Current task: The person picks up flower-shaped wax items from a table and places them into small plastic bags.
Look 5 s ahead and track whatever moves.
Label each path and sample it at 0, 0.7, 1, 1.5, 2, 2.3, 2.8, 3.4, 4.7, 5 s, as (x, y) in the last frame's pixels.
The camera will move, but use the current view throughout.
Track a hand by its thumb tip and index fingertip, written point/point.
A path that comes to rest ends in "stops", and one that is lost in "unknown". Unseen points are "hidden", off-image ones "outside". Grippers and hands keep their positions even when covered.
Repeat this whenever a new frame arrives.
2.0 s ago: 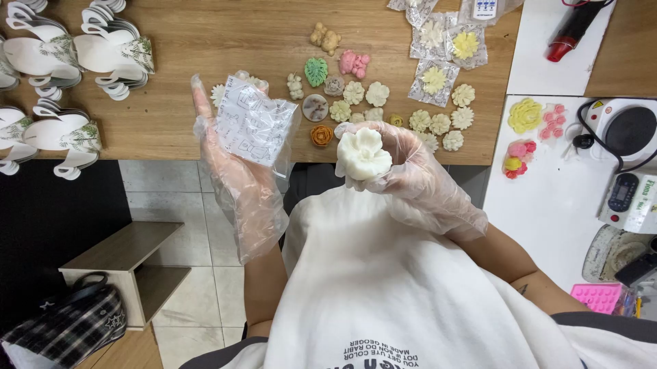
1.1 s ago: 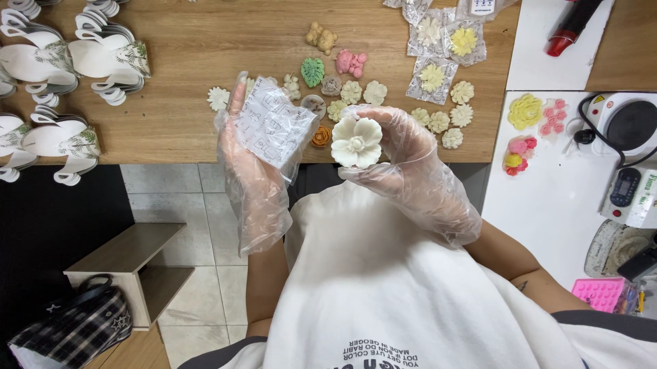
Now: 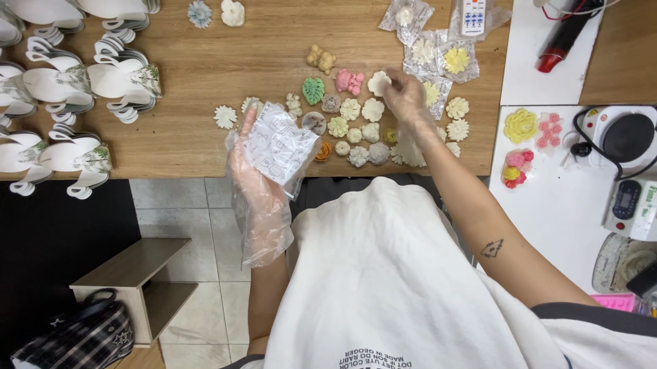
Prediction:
small printed plastic bag: (279, 146) (336, 164) (327, 128) (335, 146) (341, 153) (354, 150) (339, 159) (347, 181) outside hidden
left hand: (236, 136)/(253, 107) (312, 143)/(339, 132) (298, 137)/(321, 128) (338, 160)/(339, 157) (346, 168)/(347, 165) (334, 158)/(321, 134) (324, 141)/(319, 105) (320, 171)/(319, 138) outside unknown
right hand: (383, 84)/(387, 72) (352, 157)/(334, 139) (348, 145)/(346, 133) (343, 149)/(341, 143) (356, 126)/(350, 137) (370, 120)/(363, 131) (362, 136)/(356, 134) (359, 164)/(354, 116) unknown

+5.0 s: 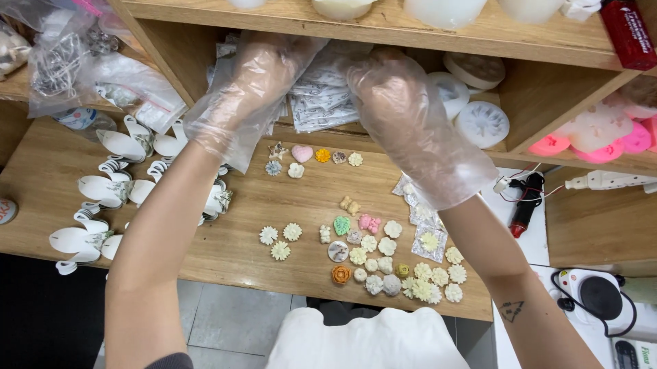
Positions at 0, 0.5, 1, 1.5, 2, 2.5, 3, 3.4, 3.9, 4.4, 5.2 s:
white wax blossom: (296, 170) (296, 170) (296, 170) (294, 179) (357, 217) (410, 236) (401, 248) (409, 252) (415, 252) (416, 251) (421, 253)
left hand: (318, 42)/(321, 24) (303, 76)/(292, 67) (302, 181)/(273, 176) (308, 189)/(288, 181) (373, 245)/(350, 216) (412, 269)/(393, 238) (402, 287)/(379, 248) (408, 302)/(385, 254) (411, 302)/(390, 254) (412, 300)/(391, 254) (411, 303)/(398, 259)
right hand: (375, 87)/(354, 69) (390, 127)/(379, 106) (392, 275)/(390, 261) (412, 267)/(410, 254) (393, 257)/(398, 232) (418, 260)/(401, 241) (419, 271)/(404, 254) (444, 265)/(430, 273) (429, 270)/(422, 273) (435, 265)/(426, 282) (431, 248)/(418, 265)

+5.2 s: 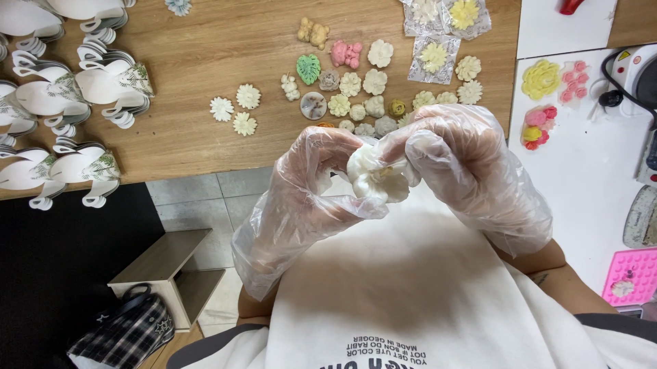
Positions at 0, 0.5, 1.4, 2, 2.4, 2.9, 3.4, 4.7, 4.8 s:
white wax blossom: (381, 53) (381, 53) (381, 53) (371, 49) (371, 95) (362, 120) (362, 122) (374, 63) (378, 52)
white wax blossom: (377, 174) (343, 116) (314, 116) (317, 114) (323, 108) (325, 111) (329, 115) (245, 79) (226, 60)
left hand: (385, 210)/(362, 145) (347, 157)/(318, 91) (333, 139)/(308, 95) (336, 132)/(311, 95) (341, 128)/(317, 88) (340, 130)/(318, 90) (342, 131)/(325, 93) (265, 84)/(241, 69) (245, 64)/(222, 50)
right hand: (404, 140)/(390, 157) (459, 46)/(429, 71) (371, 73)/(392, 51) (362, 57)/(374, 33) (361, 112)/(377, 71) (359, 142)/(365, 93) (359, 141)/(373, 103) (365, 81)/(380, 39) (366, 74)/(384, 34)

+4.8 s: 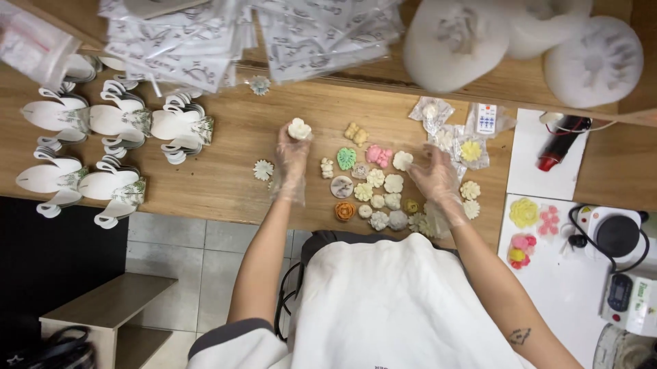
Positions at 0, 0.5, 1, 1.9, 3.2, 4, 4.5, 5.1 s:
white wax blossom: (299, 129) hidden hidden (241, 97) (325, 101) stops
small printed plastic bag: (443, 140) (443, 140) (443, 140) (443, 140) (443, 140) (457, 136) (428, 157) (438, 175)
white wax daisy: (445, 139) (445, 139) (445, 139) (445, 139) (445, 139) (457, 136) (436, 159) hidden
left hand: (311, 136)/(297, 121) (308, 88)/(312, 89) (280, 104)/(260, 100) (267, 105)/(246, 97) (343, 203)/(336, 197) (379, 204)/(370, 194) (429, 171)/(420, 155) (436, 181)/(429, 159)
right hand: (406, 168)/(426, 145) (438, 198)/(453, 186) (444, 193)/(456, 183) (442, 192)/(456, 182) (477, 149)/(485, 138) (493, 130)/(490, 135) (483, 182)/(483, 178) (461, 181)/(485, 151)

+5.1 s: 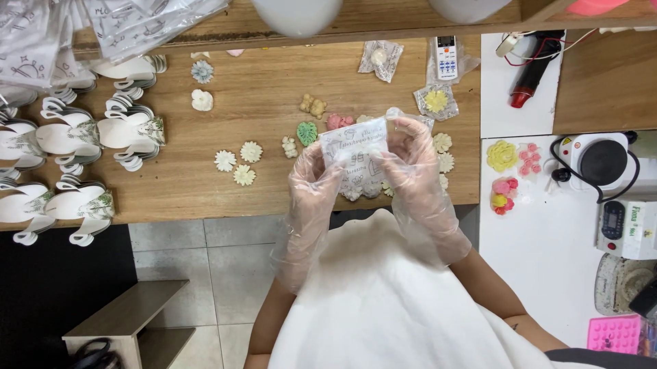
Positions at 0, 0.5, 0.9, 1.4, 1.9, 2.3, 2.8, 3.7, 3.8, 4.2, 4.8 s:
small printed plastic bag: (355, 154) (351, 149) (357, 173) (358, 164) (346, 170) (369, 138) (356, 153) (360, 155) (359, 154) (361, 159) (355, 172)
white wax daisy: hidden hidden hidden hidden hidden (377, 129) (340, 145) (348, 146) (349, 150) (354, 162) (350, 175)
left hand: (347, 163)/(338, 139) (354, 166)/(350, 153) (351, 169)/(349, 157) (347, 171)/(346, 151) (341, 188)/(338, 168) (303, 135)/(365, 140) (307, 140)/(341, 101) (315, 151)/(328, 134) (316, 154)/(330, 141) (326, 157)/(341, 148) (331, 163)/(335, 156)
right hand: (372, 158)/(393, 120) (354, 171)/(357, 143) (364, 160)/(361, 149) (384, 144)/(382, 143) (384, 138)/(387, 137) (374, 173)/(374, 172) (424, 176)/(419, 167) (379, 177)/(382, 147) (377, 177)/(381, 137) (372, 186)/(383, 146) (370, 192)/(374, 153)

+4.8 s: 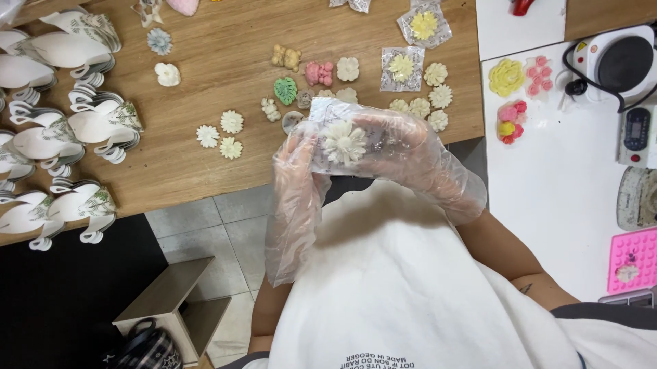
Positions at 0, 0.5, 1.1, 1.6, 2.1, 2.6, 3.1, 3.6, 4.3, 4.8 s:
small printed plastic bag: (349, 138) (382, 136) (316, 101) (378, 98) (379, 106) (347, 102) (336, 104) (305, 105) (306, 115) (300, 121)
white wax daisy: (344, 142) (384, 140) (452, 146) (486, 175) (539, 152) (486, 114) (511, 99) (435, 101) (458, 79) (402, 87)
left hand: (313, 136)/(318, 127) (340, 126)/(348, 120) (283, 91)/(294, 79) (352, 79)/(365, 72) (355, 85)/(368, 81) (318, 88)/(330, 80) (305, 94)/(315, 86) (273, 106)/(281, 95) (277, 116)/(285, 104) (270, 125)/(278, 113)
right hand: (358, 164)/(356, 120) (383, 167)/(393, 115) (429, 166)/(482, 119) (452, 194)/(517, 160) (563, 170)/(520, 139) (509, 126)/(465, 109) (536, 112)/(486, 89) (423, 113)/(447, 90) (442, 93)/(471, 67) (398, 123)/(409, 53)

